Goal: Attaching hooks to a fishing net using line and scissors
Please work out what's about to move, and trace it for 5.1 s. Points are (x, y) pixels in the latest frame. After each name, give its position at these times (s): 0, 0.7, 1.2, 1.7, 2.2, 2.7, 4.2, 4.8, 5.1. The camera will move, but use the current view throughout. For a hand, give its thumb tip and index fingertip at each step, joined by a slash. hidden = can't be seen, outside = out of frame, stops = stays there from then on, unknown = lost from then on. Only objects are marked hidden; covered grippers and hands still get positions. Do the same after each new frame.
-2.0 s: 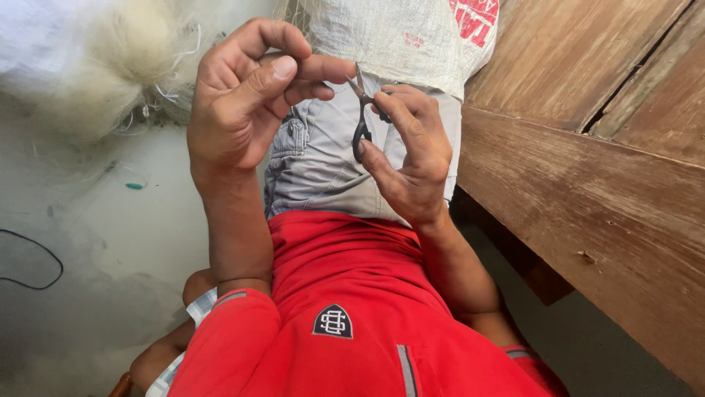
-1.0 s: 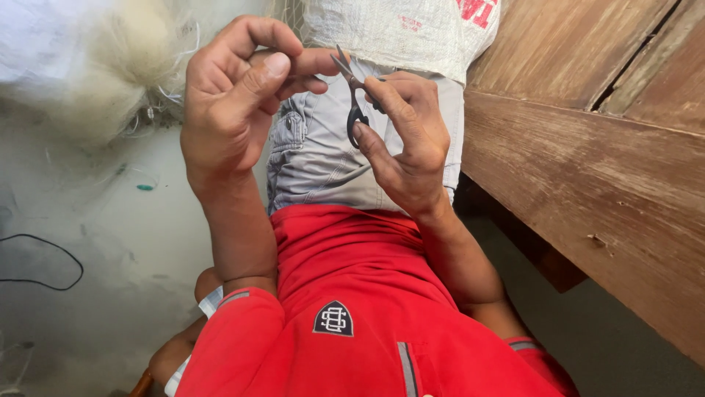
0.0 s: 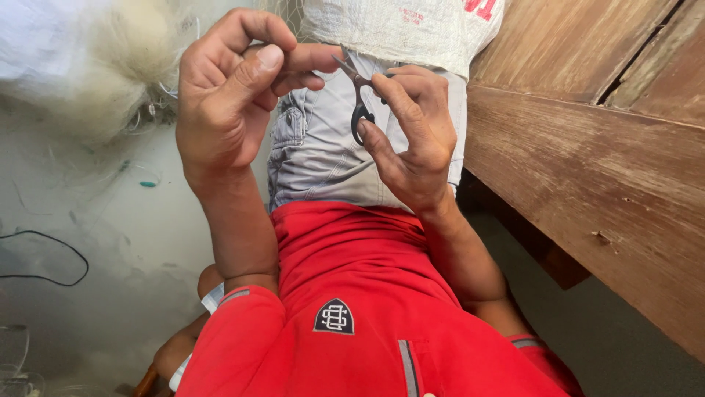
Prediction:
small black-handled scissors: (360, 84) (361, 81) (358, 82) (356, 85) (361, 93) (355, 91) (433, 189) hidden hidden
translucent nylon fishing net: (286, 13) (296, 13) (297, 16) (297, 19) (298, 26) (298, 31) (327, 27) (331, 30) (333, 32)
left hand: (270, 57)/(284, 42) (273, 53)/(282, 39) (268, 48)/(280, 35) (268, 49)/(280, 38) (271, 55)/(285, 42) (268, 56)/(281, 45) (267, 42)/(269, 31) (266, 35)/(269, 24) (283, 60)/(287, 62)
right hand: (357, 123)/(371, 79) (358, 119)/(371, 78) (354, 120)/(365, 78) (355, 121)/(365, 80) (357, 124)/(365, 86) (351, 129)/(362, 86) (432, 210)/(440, 186) (515, 241)/(544, 234) (545, 218)/(572, 215)

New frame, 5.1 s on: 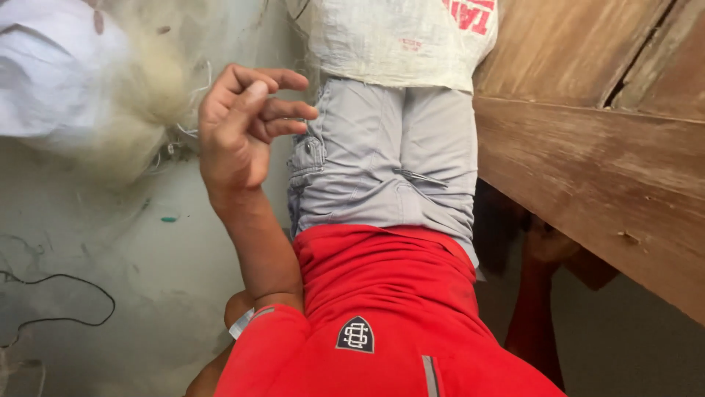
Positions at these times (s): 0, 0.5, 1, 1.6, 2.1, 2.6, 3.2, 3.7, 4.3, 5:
translucent nylon fishing net: (303, 55) (242, 45) (247, 39) (254, 53) hidden hidden (280, 28) (270, 30) stops
left hand: (259, 86)/(263, 87) (230, 93)/(238, 89) (232, 90)/(233, 79) (234, 103)/(231, 87) (143, 95)/(129, 84) (242, 92)/(197, 41) (258, 79)/(224, 29) (226, 117)/(225, 42) (203, 133)/(226, 47) (213, 128)/(239, 48)
right hand: (547, 210)/(573, 204) (396, 177)/(389, 162) (307, 85)/(302, 85) (300, 90)/(295, 83) (354, 195)/(348, 187) (526, 210)/(546, 195) (530, 247)/(537, 240) (393, 182)/(408, 142) (335, 114)/(339, 73) (327, 115)/(333, 75)

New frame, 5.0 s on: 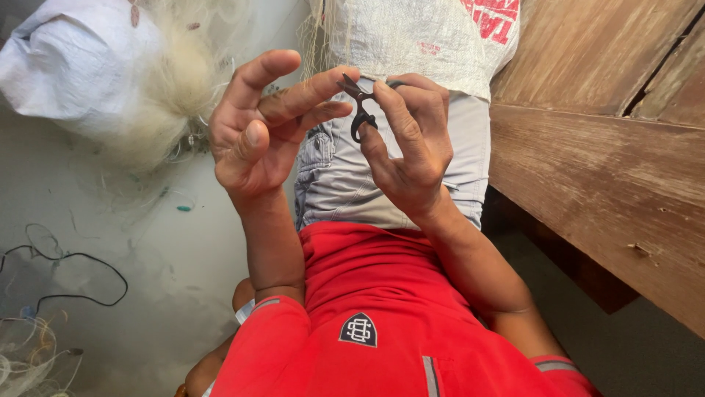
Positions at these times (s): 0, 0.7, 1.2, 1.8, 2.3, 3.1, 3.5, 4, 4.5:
small black-handled scissors: (362, 98) (361, 102) (359, 102) (360, 101) (360, 102) (357, 109) (354, 111) (359, 105) (361, 102)
translucent nylon fishing net: (315, 44) (322, 48) (321, 50) (322, 49) (320, 51) (316, 54) (317, 56) (327, 58) (327, 58)
left hand: (257, 130)/(287, 57) (256, 129)/(286, 61) (259, 128)/(282, 64) (264, 130)/(285, 66) (263, 129)/(286, 67) (252, 122)/(273, 66) (254, 127)/(278, 70) (264, 129)/(289, 72) (267, 129)/(291, 70)
right hand: (360, 125)/(372, 88) (360, 125)/(371, 92) (360, 126)/(371, 92) (361, 125)/(372, 91) (361, 123)/(370, 92) (357, 134)/(366, 102) (353, 137)/(365, 101) (355, 134)/(373, 97) (360, 128)/(374, 94)

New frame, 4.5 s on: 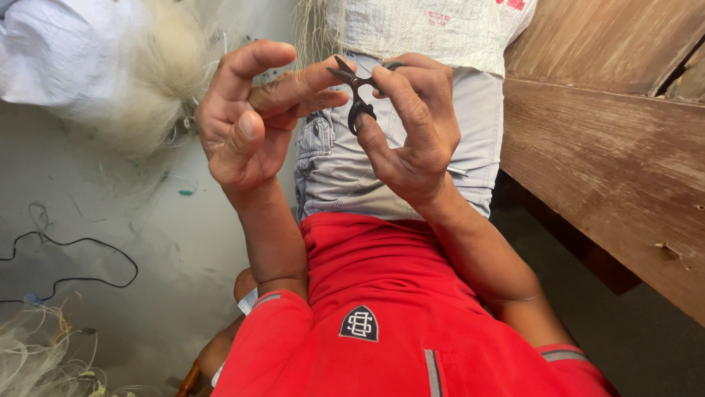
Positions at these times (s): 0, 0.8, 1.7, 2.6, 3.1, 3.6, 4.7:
small black-handled scissors: (357, 85) (353, 89) (353, 95) (360, 34) (369, 66) (358, 63) (356, 75)
translucent nylon fishing net: (315, 35) (308, 42) (307, 47) (310, 42) (320, 49) (299, 65) (278, 41)
left hand: (250, 121)/(276, 51) (243, 127)/(274, 54) (244, 129)/(273, 58) (241, 87)/(260, 49) (297, 65)/(331, 54) (262, 70)/(269, 66) (289, 98)/(256, 96)
right hand: (357, 114)/(370, 76) (352, 117)/(367, 82) (348, 115)/(364, 84) (350, 43)/outside (349, 94)/(393, 25) (334, 98)/(377, 23) (328, 120)/(364, 42)

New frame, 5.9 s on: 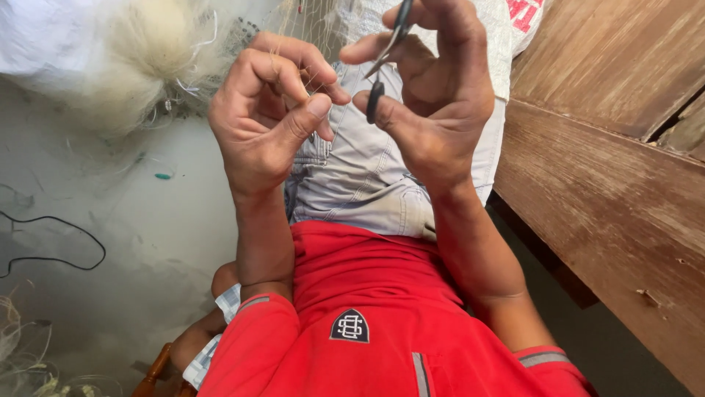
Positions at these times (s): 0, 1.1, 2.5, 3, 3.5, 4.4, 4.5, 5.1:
small black-handled scissors: (386, 57) (388, 49) (360, 176) (345, 131) (342, 127) (356, 132) (357, 131) (362, 120)
translucent nylon fishing net: (306, 39) (317, 39) (315, 42) (321, 40) (325, 40) (333, 40) stops
left hand: (325, 103)/(295, 98) (328, 97)/(294, 94) (273, 89)/(240, 69) (281, 97)/(239, 85) (287, 103)/(243, 89) (295, 103)/(251, 87) (294, 98)/(251, 82) (305, 102)/(258, 90)
right hand: (360, 104)/(430, 3) (365, 90)/(436, 1) (351, 194)/(351, 143) (356, 172)/(359, 118) (357, 164)/(354, 118) (368, 166)/(362, 124) (365, 166)/(361, 126) (368, 160)/(370, 108)

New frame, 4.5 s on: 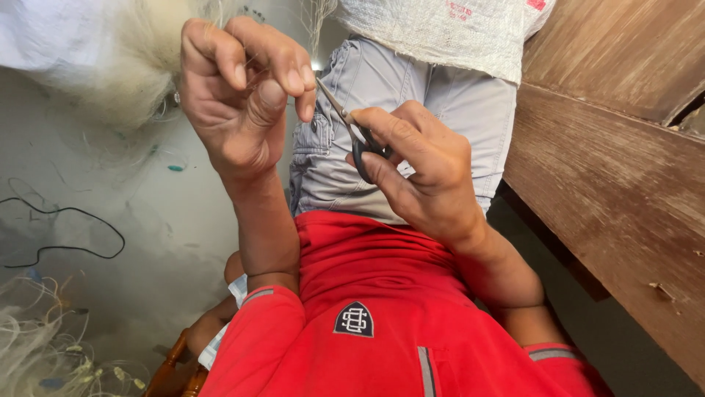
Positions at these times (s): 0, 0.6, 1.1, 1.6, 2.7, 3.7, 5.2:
small black-handled scissors: (351, 124) (357, 111) (378, 113) (399, 105) (368, 47) (370, 47) (369, 52)
translucent nylon fishing net: (317, 26) (316, 31) (342, 29) (341, 21) outside outside outside
left hand: (276, 91)/(233, 74) (288, 95)/(240, 83) (325, 101)/(265, 106) (317, 94)/(263, 95) (264, 55)/(223, 77) (282, 31)/(227, 43) (287, 27)/(231, 46)
right hand: (361, 160)/(354, 118) (364, 153)/(364, 98) (390, 148)/(392, 95) (405, 139)/(412, 84) (400, 84)/(380, 19) (391, 79)/(388, 22) (384, 90)/(382, 34)

